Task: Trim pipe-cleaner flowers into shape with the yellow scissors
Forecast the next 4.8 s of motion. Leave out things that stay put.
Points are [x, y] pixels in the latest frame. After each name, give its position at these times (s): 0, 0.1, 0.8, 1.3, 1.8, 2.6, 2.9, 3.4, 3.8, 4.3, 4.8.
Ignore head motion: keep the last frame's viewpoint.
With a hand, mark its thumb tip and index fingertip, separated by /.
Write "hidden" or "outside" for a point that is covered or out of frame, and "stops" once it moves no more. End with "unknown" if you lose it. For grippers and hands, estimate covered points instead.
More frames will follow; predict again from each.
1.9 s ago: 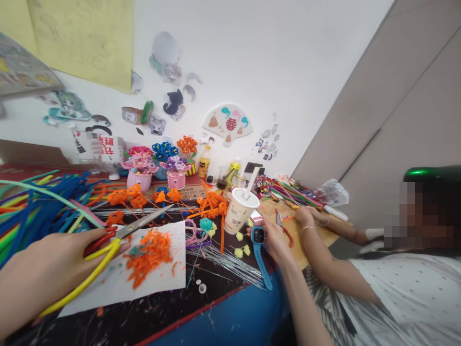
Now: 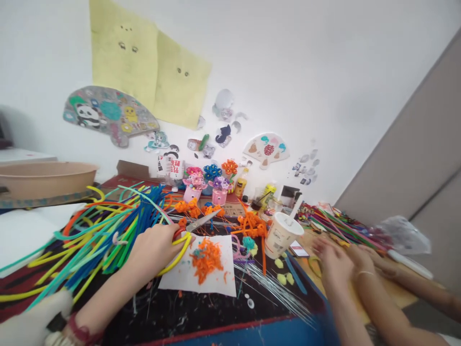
yellow and red handled scissors: [187, 231] [185, 228] [178, 218] [169, 209] [175, 212] [182, 227] [183, 226] [178, 224] [176, 221] [184, 230] [183, 231]
teal pipe-cleaner flower: [249, 244] [249, 244] [249, 244] [249, 244] [249, 244] [220, 204] [215, 206] [227, 217] [240, 212] stops
left hand: [191, 235]/[176, 244] [191, 234]/[176, 242] [178, 221]/[169, 216] [172, 214]/[163, 216] [179, 215]/[167, 218] [200, 222]/[196, 243] [203, 226]/[190, 246] [199, 223]/[182, 239] [187, 223]/[175, 223] [183, 230]/[175, 231] [181, 232]/[174, 233]

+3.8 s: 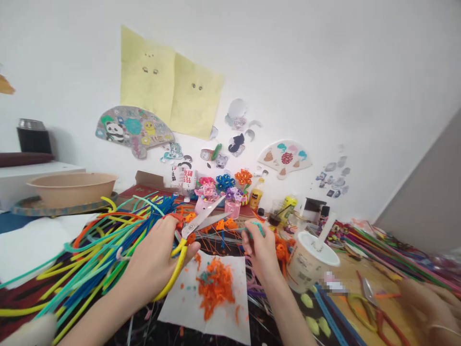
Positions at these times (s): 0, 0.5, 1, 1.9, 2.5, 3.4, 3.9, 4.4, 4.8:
yellow and red handled scissors: [183, 237] [191, 248] [191, 248] [189, 244] [192, 251] [193, 252] [188, 242] [193, 253] [194, 254]
left hand: [194, 240]/[181, 239] [191, 247]/[182, 248] [188, 249]/[181, 250] [187, 246]/[180, 243] [197, 254]/[182, 257] [199, 257]/[183, 266] [196, 251]/[183, 258] [200, 259]/[188, 261] [201, 260]/[185, 265]
right hand: [245, 222]/[249, 234] [253, 220]/[258, 234] [253, 220]/[256, 231] [245, 221]/[248, 236] [251, 218]/[251, 233] [254, 218]/[252, 233] [253, 218]/[255, 236] stops

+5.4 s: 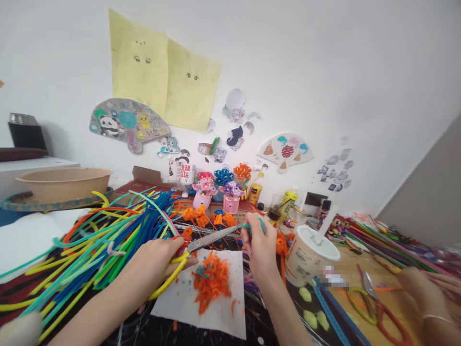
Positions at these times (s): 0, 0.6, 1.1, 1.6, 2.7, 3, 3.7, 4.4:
yellow and red handled scissors: [187, 250] [182, 244] [189, 252] [191, 253] [186, 245] [187, 249] [178, 241] [193, 256]
teal pipe-cleaner flower: [254, 226] [253, 225] [254, 226] [256, 226] [255, 228] [256, 228] [263, 232] [264, 235]
left hand: [193, 255]/[178, 263] [189, 251]/[180, 250] [197, 258]/[181, 267] [200, 258]/[184, 269] [192, 254]/[181, 258] [194, 256]/[184, 257] [186, 250]/[173, 250] [199, 262]/[185, 263]
right hand: [247, 214]/[249, 231] [246, 216]/[249, 234] [245, 215]/[248, 234] [249, 214]/[252, 235] [255, 214]/[249, 230] [257, 214]/[249, 230] [262, 221]/[252, 234] [269, 225]/[255, 235]

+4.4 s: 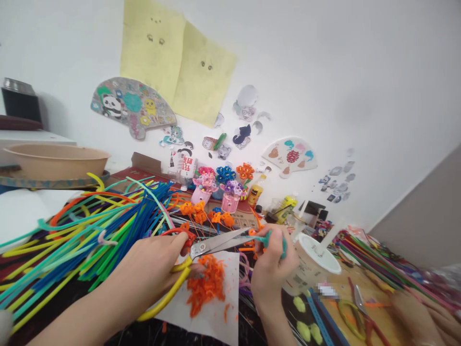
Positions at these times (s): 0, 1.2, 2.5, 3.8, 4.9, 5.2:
teal pipe-cleaner flower: [270, 240] [271, 241] [271, 242] [270, 239] [257, 233] [256, 233]
left hand: [197, 261]/[180, 260] [198, 270]/[179, 272] [197, 276]/[183, 270] [199, 270]/[179, 275] [196, 262]/[179, 267] [202, 271]/[184, 271]
right hand: [277, 230]/[259, 239] [283, 231]/[264, 240] [282, 231]/[263, 241] [278, 228]/[261, 240] [264, 222]/[250, 233] [265, 224]/[252, 230]

